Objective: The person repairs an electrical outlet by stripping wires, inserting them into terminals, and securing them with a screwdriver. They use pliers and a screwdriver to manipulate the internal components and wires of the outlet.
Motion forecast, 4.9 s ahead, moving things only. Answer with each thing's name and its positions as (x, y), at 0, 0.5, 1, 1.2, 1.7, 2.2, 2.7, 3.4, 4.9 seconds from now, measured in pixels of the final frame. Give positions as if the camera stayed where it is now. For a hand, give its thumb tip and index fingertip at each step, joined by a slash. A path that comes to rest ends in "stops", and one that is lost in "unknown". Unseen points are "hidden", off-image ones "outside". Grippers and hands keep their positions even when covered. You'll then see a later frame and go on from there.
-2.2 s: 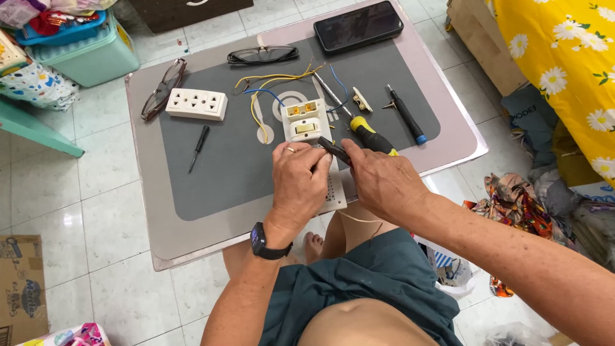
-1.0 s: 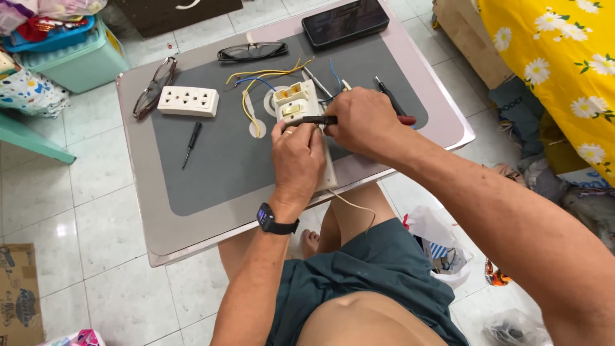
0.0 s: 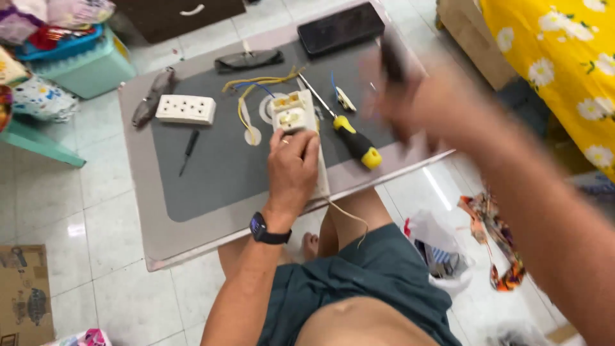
red-handled pliers: (397, 91) (372, 155) (358, 163) (357, 162) (343, 147) (331, 136) (324, 117) (325, 121) (333, 100)
white perforated board with switch and fuse holder: (300, 142) (301, 141) (293, 143) (294, 145) (293, 145) (295, 145) (291, 136) (301, 139) (294, 121)
left hand: (314, 139)/(319, 146) (322, 140)/(321, 135) (319, 148)/(319, 142) (321, 150)/(322, 145) (319, 148)/(317, 159) (311, 143)/(311, 154) (297, 127)/(299, 140) (305, 124)/(309, 142) (298, 108)/(297, 126)
right hand: (365, 106)/(393, 118) (366, 160)/(358, 159) (346, 168)/(349, 171) (353, 173)/(351, 169) (340, 153)/(353, 146) (324, 145)/(334, 143) (304, 139)/(319, 127) (327, 125)/(334, 121) (321, 101)/(327, 92)

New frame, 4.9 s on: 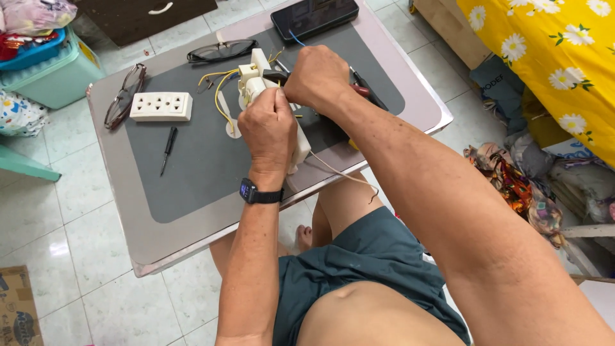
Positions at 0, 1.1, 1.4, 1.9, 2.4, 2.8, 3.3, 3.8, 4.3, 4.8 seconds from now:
red-handled pliers: (312, 84) (347, 120) (353, 109) (346, 118) (295, 94) (313, 107) (312, 115) (304, 158) (346, 115) (346, 118)
white perforated board with switch and fuse holder: (274, 108) (289, 112) (294, 109) (296, 107) (277, 118) (280, 112) (285, 108) (281, 103) (309, 112) (310, 113)
short yellow wire: hidden (294, 96) (293, 96) (291, 125) (271, 131) (276, 128) (280, 119) (276, 139) (326, 138) (329, 149)
left hand: (276, 93)/(277, 112) (294, 101)/(296, 91) (291, 101)/(296, 95) (282, 100)/(282, 83) (264, 139)/(249, 105) (273, 139)/(268, 118) (276, 129)/(268, 103) (268, 110)/(248, 89) (318, 127)/(313, 96) (323, 125)/(327, 120)
right hand: (300, 86)/(305, 77) (348, 125)/(328, 107) (340, 96)/(333, 83) (322, 120)/(313, 112) (265, 111)/(267, 98) (292, 120)/(288, 115) (289, 124)/(283, 119) (290, 166)/(287, 157) (323, 125)/(333, 132) (328, 118)/(333, 128)

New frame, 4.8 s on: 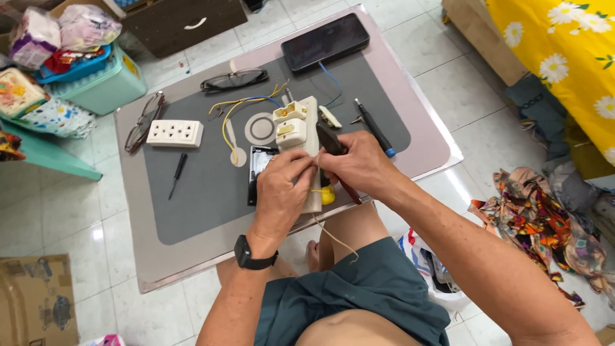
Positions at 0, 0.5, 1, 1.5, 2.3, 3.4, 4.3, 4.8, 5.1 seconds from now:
red-handled pliers: (337, 159) (387, 114) (353, 150) (337, 164) (332, 165) (328, 156) (329, 159) (343, 143) (352, 118)
short yellow wire: (318, 188) (309, 181) (315, 177) (324, 173) (325, 173) (323, 175) (326, 175) (323, 168) (312, 153)
left hand: (314, 163)/(318, 160) (298, 159)/(301, 154) (304, 153)/(307, 146) (314, 157)/(319, 151) (312, 158)/(318, 157) (311, 152)/(315, 159) (307, 155)/(306, 164) (305, 152)/(313, 155) (296, 137)/(300, 157)
right hand: (319, 157)/(323, 167) (364, 96)/(365, 110) (361, 171)/(346, 167) (351, 183)/(331, 157) (338, 180)/(330, 152) (341, 164)/(332, 141) (332, 177)/(332, 156) (344, 150)/(338, 139) (333, 107)/(338, 117)

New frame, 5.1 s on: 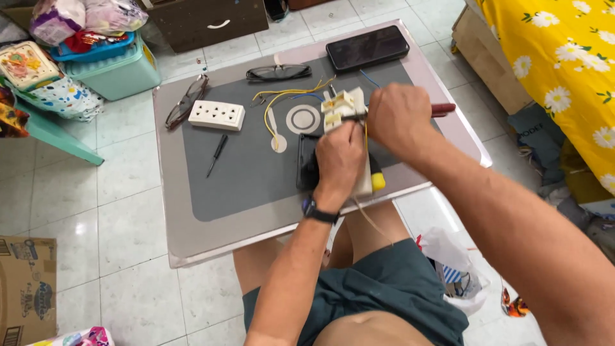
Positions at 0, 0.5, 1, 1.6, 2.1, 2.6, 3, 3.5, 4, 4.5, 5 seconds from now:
red-handled pliers: (399, 113) (404, 128) (409, 141) (410, 153) (416, 147) stops
white perforated board with switch and fuse holder: (350, 140) (335, 131) (331, 141) (336, 147) stops
short yellow wire: (366, 139) (361, 144) (356, 148) (358, 153) (342, 144) (345, 144) (339, 142) (344, 144) (345, 145) (337, 146) (336, 152)
left hand: (354, 123)/(352, 142) (342, 121)/(346, 138) (345, 133)/(346, 129) (341, 143)/(344, 143) (339, 146)/(344, 143) (331, 140)/(335, 134) (331, 137)/(332, 132) (326, 138)/(331, 136) (335, 145)/(336, 141) (332, 154)/(320, 131) (331, 159)/(326, 140)
right hand: (379, 103)/(382, 113) (371, 93)/(373, 98) (395, 146)/(395, 138) (403, 138)/(411, 131) (342, 152)/(338, 147) (351, 149)/(345, 142) (345, 149)/(338, 144) (350, 146)/(344, 138) (354, 149)/(345, 133) (348, 148)/(338, 140) (344, 154)/(337, 143)

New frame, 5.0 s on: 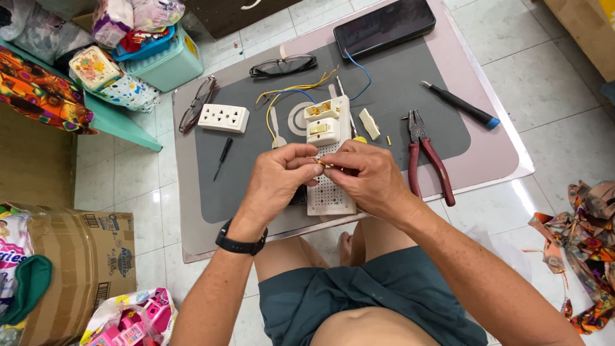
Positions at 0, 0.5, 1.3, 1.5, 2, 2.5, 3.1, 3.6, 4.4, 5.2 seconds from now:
black outlet base with brass terminals: (295, 183) (295, 183) (295, 183) (295, 183) (295, 183) (295, 183) (295, 183) (283, 169) (299, 168) (309, 167)
short yellow wire: (322, 163) (324, 162) (324, 164) (324, 166) (330, 163) (332, 164) (336, 155) (327, 158) (312, 169) (319, 170)
left hand: (318, 170)/(317, 148) (314, 161)/(321, 154) (312, 164)/(319, 157) (318, 165)/(306, 179) (316, 159)/(319, 159) (315, 167)/(326, 145) (270, 159)/(254, 164) (298, 180)/(261, 162) (274, 160)/(283, 146) (290, 154)/(301, 147)
right hand: (328, 167)/(317, 156) (328, 162)/(320, 157) (328, 164)/(319, 165) (329, 163)/(321, 165) (334, 159)/(329, 162) (335, 162)/(329, 164) (337, 158)/(333, 160) (328, 161)/(325, 160) (320, 170)/(314, 169) (323, 169)/(317, 168)

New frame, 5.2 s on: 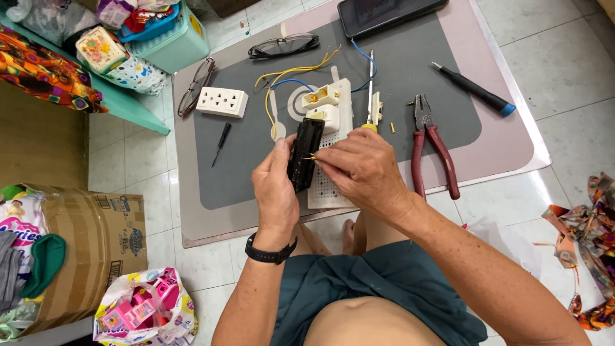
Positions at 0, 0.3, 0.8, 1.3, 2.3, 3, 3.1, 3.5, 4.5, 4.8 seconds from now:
black outlet base with brass terminals: (305, 155) (311, 156) (333, 151) (331, 157) (311, 163) (305, 156) (306, 156) (311, 161) (299, 169) (300, 168)
black screwdriver with blue cap: (475, 89) (475, 89) (475, 89) (475, 89) (475, 89) (475, 89) (475, 89) (475, 89) (483, 91) (364, 166)
short yellow wire: (313, 158) (318, 159) (336, 162) (340, 166) (335, 173) (326, 174) (325, 174) (319, 176) stops
left hand: (284, 140)/(297, 133) (286, 143)/(302, 133) (308, 149)/(321, 129) (342, 177)/(325, 137) (339, 181)/(315, 146) (322, 161)/(319, 166) (319, 159)/(318, 165) (313, 167)/(309, 171) (309, 182)/(309, 186) (314, 183)/(311, 185)
right hand: (319, 157)/(312, 156) (324, 159)/(316, 154) (330, 163)/(327, 162) (338, 160)/(350, 166) (339, 167)/(333, 169) (331, 166)/(333, 150) (329, 170)/(342, 121) (338, 148)/(339, 131) (480, 104)/(494, 91) (367, 163)/(372, 158)

